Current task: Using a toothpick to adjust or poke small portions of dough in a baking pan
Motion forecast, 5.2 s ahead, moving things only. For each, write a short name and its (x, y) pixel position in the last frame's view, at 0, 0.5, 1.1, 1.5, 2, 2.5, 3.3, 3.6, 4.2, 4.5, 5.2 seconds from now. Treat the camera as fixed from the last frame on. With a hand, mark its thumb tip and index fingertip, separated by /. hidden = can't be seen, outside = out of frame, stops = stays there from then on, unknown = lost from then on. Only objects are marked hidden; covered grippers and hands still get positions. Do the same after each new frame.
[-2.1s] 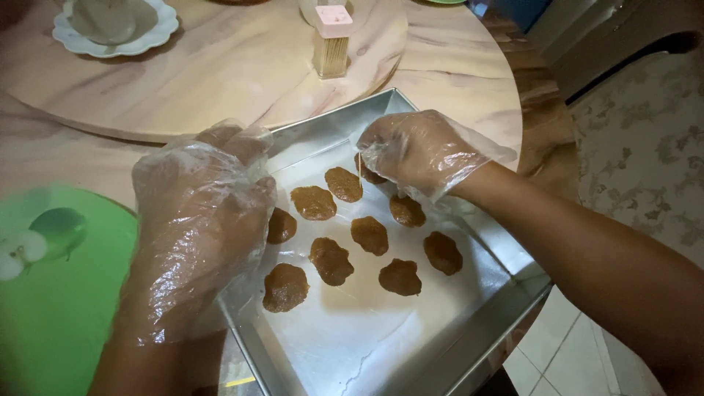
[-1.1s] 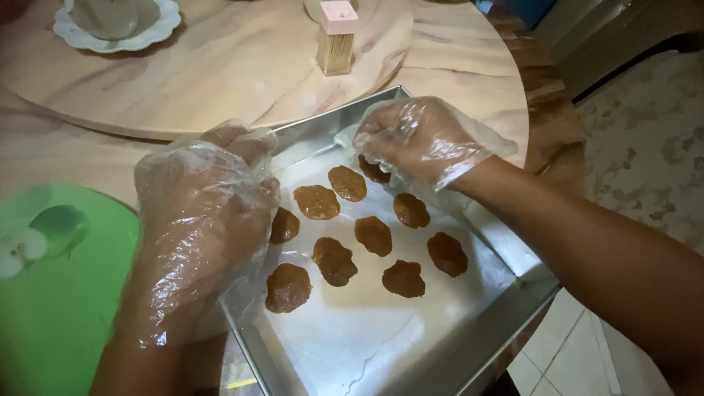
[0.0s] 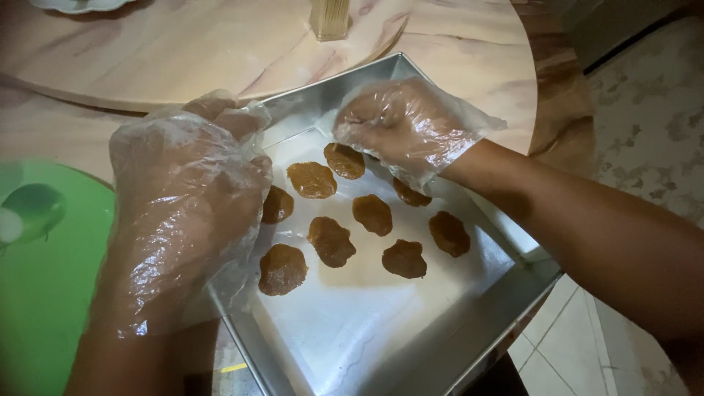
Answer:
left hand: (247, 160)/(270, 144) (259, 150)/(263, 147) (256, 150)/(267, 143) (249, 156)/(271, 140) (251, 159)/(264, 150) (252, 150)/(262, 150) (258, 147)/(267, 145) (255, 148)/(268, 148) (263, 153)/(261, 138) (255, 150)/(262, 139) (254, 154)/(267, 141)
right hand: (343, 128)/(338, 131) (350, 126)/(343, 121) (364, 125)/(354, 124) (361, 128)/(352, 125) (345, 139)/(339, 144) (358, 142)/(343, 144) (373, 131)/(354, 128) (369, 143)/(364, 134) (372, 146)/(358, 141) (357, 150)/(347, 150) (366, 139)/(355, 133)

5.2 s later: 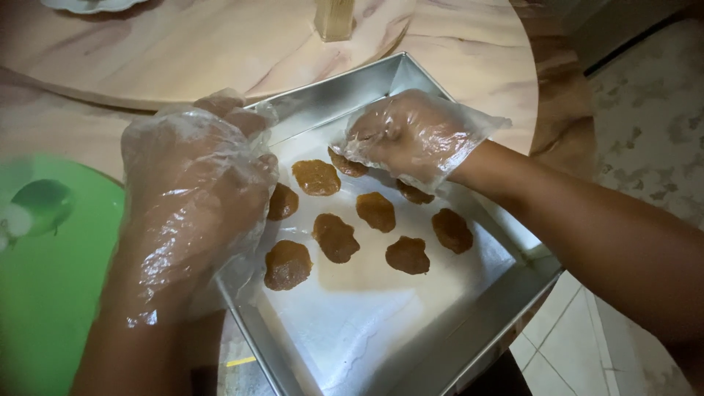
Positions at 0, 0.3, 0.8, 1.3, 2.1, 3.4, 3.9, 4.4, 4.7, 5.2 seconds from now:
wooden toothpick: hidden hidden hidden hidden hidden (347, 168) (348, 150) hidden hidden hidden
square metal baking pan: (375, 232) (371, 232) (371, 232) (376, 232) (405, 262) (405, 262) (405, 262) (405, 262) (405, 262) (377, 237)
left hand: (256, 154)/(269, 141) (251, 153)/(267, 139) (252, 157)/(267, 143) (255, 156)/(267, 147) (193, 148)/(169, 86) (328, 171)/(319, 188) (317, 203)/(320, 215) (259, 163)/(256, 174) (217, 133)/(193, 108) (231, 164)/(222, 168)
right hand: (366, 140)/(355, 134) (360, 159)/(356, 154) (354, 150)/(356, 148) (351, 140)/(350, 128) (355, 122)/(342, 112) (347, 143)/(350, 138) (351, 120)/(365, 138) (341, 93)/(350, 96) (335, 123)/(335, 123) (356, 130)/(356, 134)

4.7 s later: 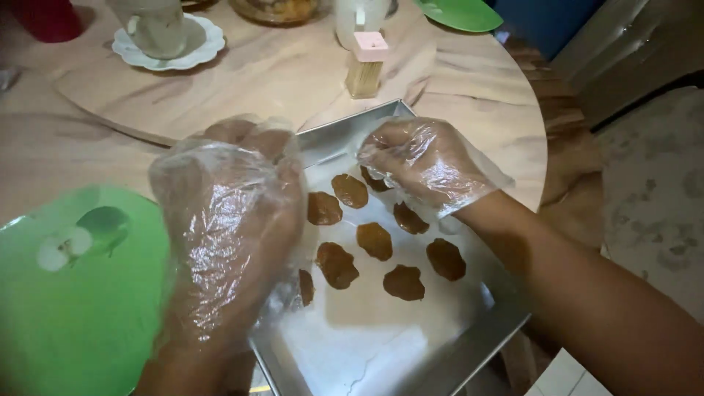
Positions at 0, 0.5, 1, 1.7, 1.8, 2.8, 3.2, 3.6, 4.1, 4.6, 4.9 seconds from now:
wooden toothpick: hidden hidden hidden hidden hidden hidden hidden (414, 162) (397, 162) (392, 157) (388, 157)
square metal baking pan: (376, 259) (390, 251) (392, 250) (392, 247) (392, 247) (398, 245) (401, 250) (391, 254) (385, 254) stops
left hand: (276, 156)/(262, 138) (279, 180)/(272, 182) (288, 164)/(282, 185) (288, 164)/(285, 191) (291, 161)/(283, 182) (277, 222)/(266, 218) (276, 150)/(270, 183) (228, 173)/(264, 161) (241, 164)/(263, 151) (235, 179)/(266, 153) (247, 173)/(268, 156)
right hand: (363, 153)/(364, 154) (380, 160)/(381, 164) (380, 158)/(378, 163) (397, 151)/(386, 151) (396, 152)/(386, 153) (441, 112)/(435, 98) (430, 144)/(420, 146) (440, 169)/(424, 179) (438, 166)/(414, 169) (431, 164)/(413, 166) (424, 165)/(412, 169)

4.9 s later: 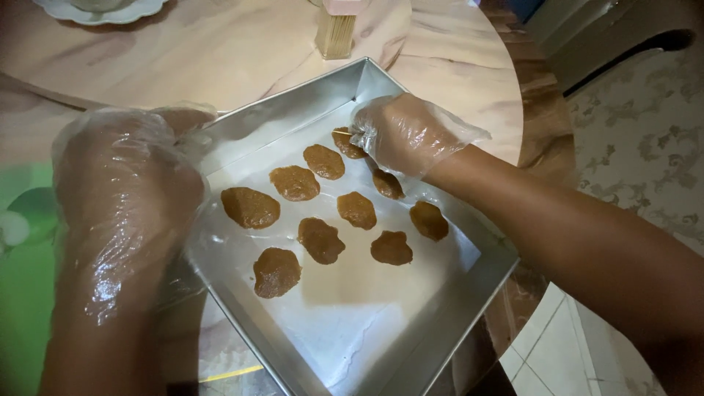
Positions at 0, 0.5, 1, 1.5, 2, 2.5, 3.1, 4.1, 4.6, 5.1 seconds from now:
wooden toothpick: (344, 133) (349, 137) (361, 143) (373, 155) (358, 144) (346, 135) (362, 143) (361, 141) (361, 140) (381, 146)
left hand: (179, 154)/(205, 134) (158, 166)/(204, 140) (182, 144)/(203, 135) (157, 161)/(198, 126) (168, 159)/(199, 138) (160, 165)/(201, 132) (155, 157)/(200, 142) (151, 158)/(203, 139) (155, 167)/(201, 133) (155, 168)/(200, 144)
right hand: (382, 139)/(370, 144) (393, 142)/(373, 155) (407, 154)/(391, 159) (414, 179)/(405, 183) (391, 147)/(378, 139) (394, 139)/(374, 147) (407, 154)/(393, 162) (382, 141)/(377, 151) (399, 155)/(393, 149) (424, 153)/(409, 165)

